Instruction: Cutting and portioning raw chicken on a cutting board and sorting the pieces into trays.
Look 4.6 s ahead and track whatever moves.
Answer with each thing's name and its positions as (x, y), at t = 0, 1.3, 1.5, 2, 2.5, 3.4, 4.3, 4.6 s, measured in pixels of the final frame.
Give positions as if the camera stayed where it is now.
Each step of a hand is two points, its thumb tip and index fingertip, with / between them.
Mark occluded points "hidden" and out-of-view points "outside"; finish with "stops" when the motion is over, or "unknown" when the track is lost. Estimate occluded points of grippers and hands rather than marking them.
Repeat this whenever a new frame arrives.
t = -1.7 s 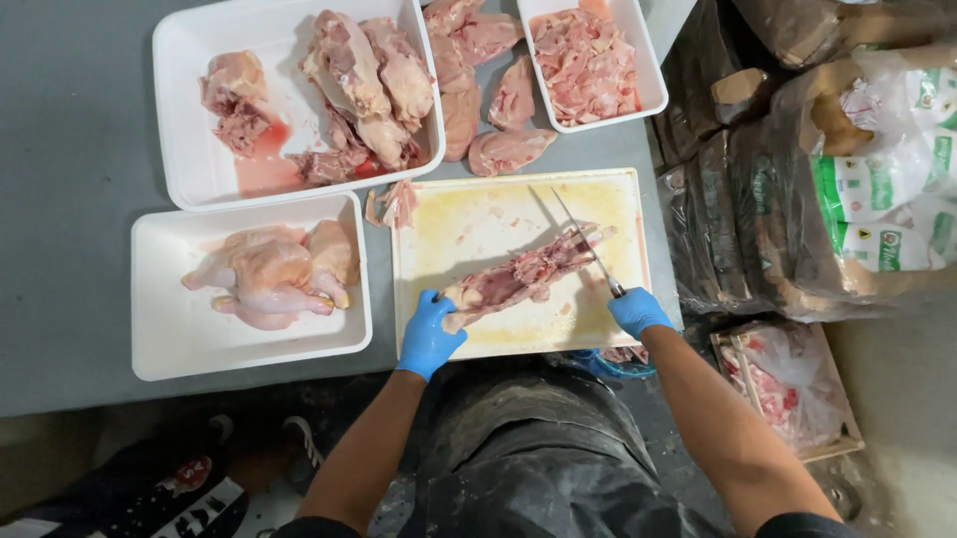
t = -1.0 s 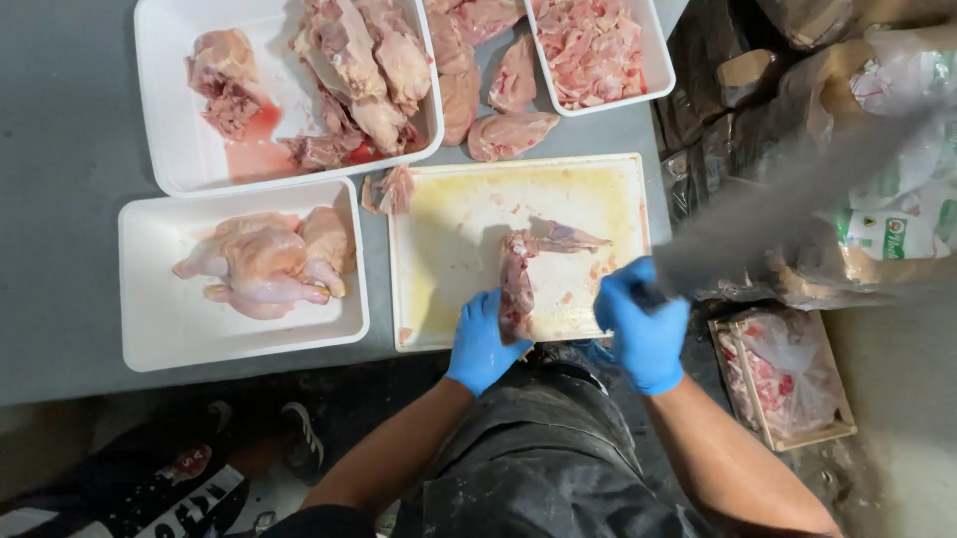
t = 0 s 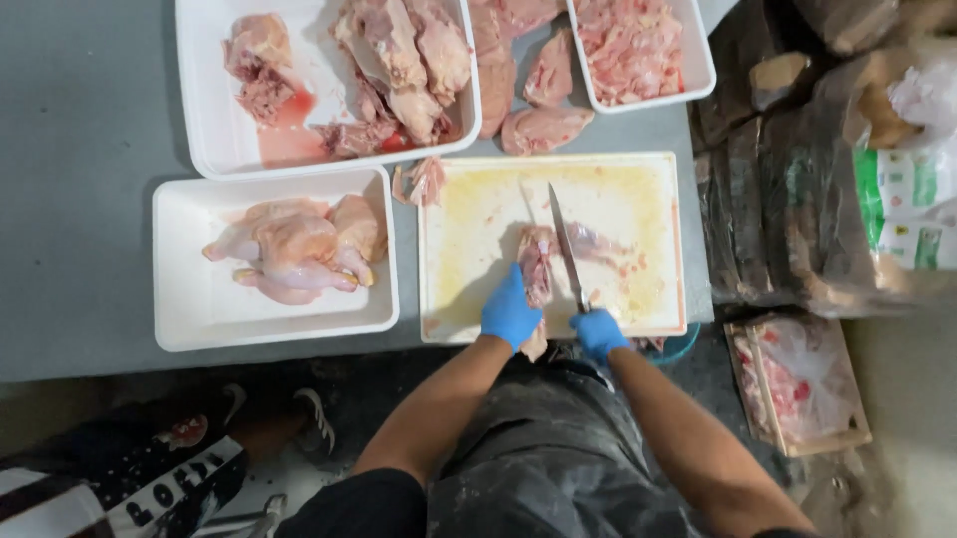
large butcher knife: (567, 251) (558, 296) (564, 288) (568, 258) (558, 273) (544, 292) (536, 245) (514, 320)
raw chicken back carcass: (534, 276) (527, 293) (514, 298) (521, 289) (512, 284) (515, 298) (505, 296) (499, 306)
left hand: (538, 319)/(515, 274) (529, 319)/(514, 288) (523, 315)/(509, 290) (526, 319)/(509, 307) (515, 316)/(499, 311) (471, 328)/(470, 295) (478, 331)/(462, 291) (480, 350)/(468, 319)
right hand: (570, 332)/(572, 333) (556, 365)/(556, 374) (597, 332)/(600, 335) (582, 326)/(588, 323) (588, 351)/(589, 351) (554, 355)/(560, 358) (529, 326)/(537, 337) (513, 383)/(519, 387)

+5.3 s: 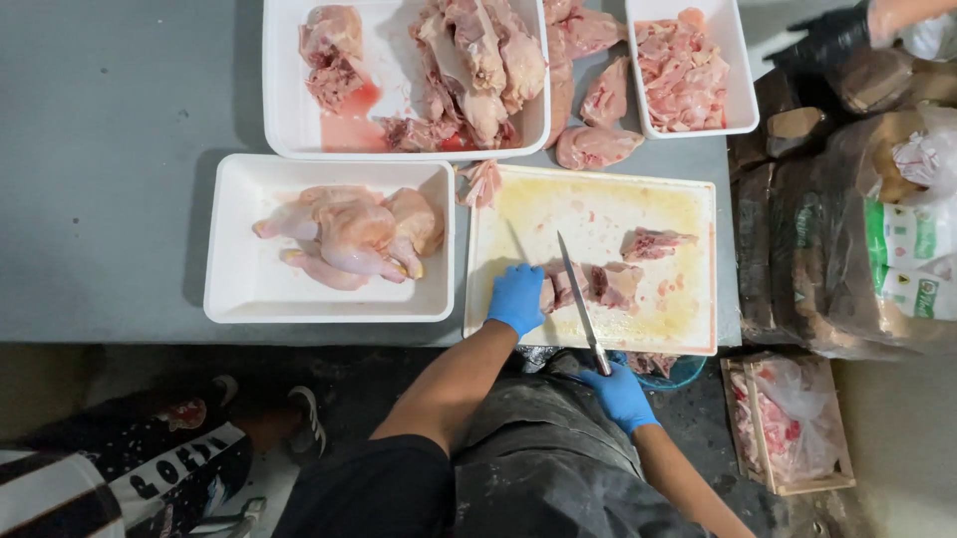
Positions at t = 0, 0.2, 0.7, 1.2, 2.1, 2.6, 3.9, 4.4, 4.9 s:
large butcher knife: (582, 303) (586, 302) (606, 326) (701, 321) (692, 334) (705, 398) (692, 337) (679, 301) (677, 286)
raw chicken back carcass: (550, 290) (545, 282) (583, 242) (435, 129) (386, 126) stops
tapered chicken breastbone piece: (655, 244) (655, 244) (655, 244) (655, 244) (655, 244) (655, 244) (669, 268) (654, 242) (651, 241)
square bony chicken chunk: (616, 285) (616, 285) (616, 285) (616, 285) (443, 113) (446, 125) stops
left hand: (540, 311)/(534, 279) (543, 308)/(530, 277) (591, 279)/(566, 244) (549, 179)/(527, 126) (514, 173)/(490, 146) (600, 242)/(574, 204) (643, 287)/(636, 275) (637, 266)/(629, 257) (634, 265)/(629, 253)
right hand: (574, 374)/(586, 378) (587, 377)/(599, 384) (626, 381)/(628, 376) (719, 380)/(712, 377) (701, 397)/(700, 401) (690, 455)/(690, 474) (707, 392)/(705, 391) (688, 355)/(691, 360) (683, 340)/(689, 344)

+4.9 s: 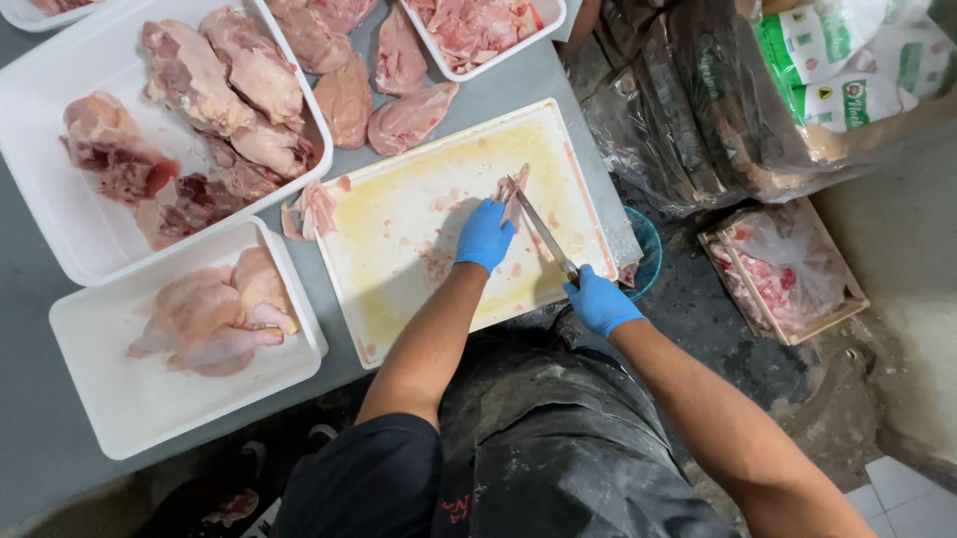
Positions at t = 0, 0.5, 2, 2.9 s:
large butcher knife: (544, 235) (554, 246) (761, 388) (721, 402)
tapered chicken breastbone piece: (508, 194) (474, 194) hidden hidden
left hand: (510, 221)/(504, 209) (474, 202)/(463, 200) (370, 187)/(348, 170) (469, 261)/(441, 233)
right hand: (565, 290)/(579, 287) (578, 295)/(591, 299) (758, 454)/(759, 469) (714, 455)/(718, 472)

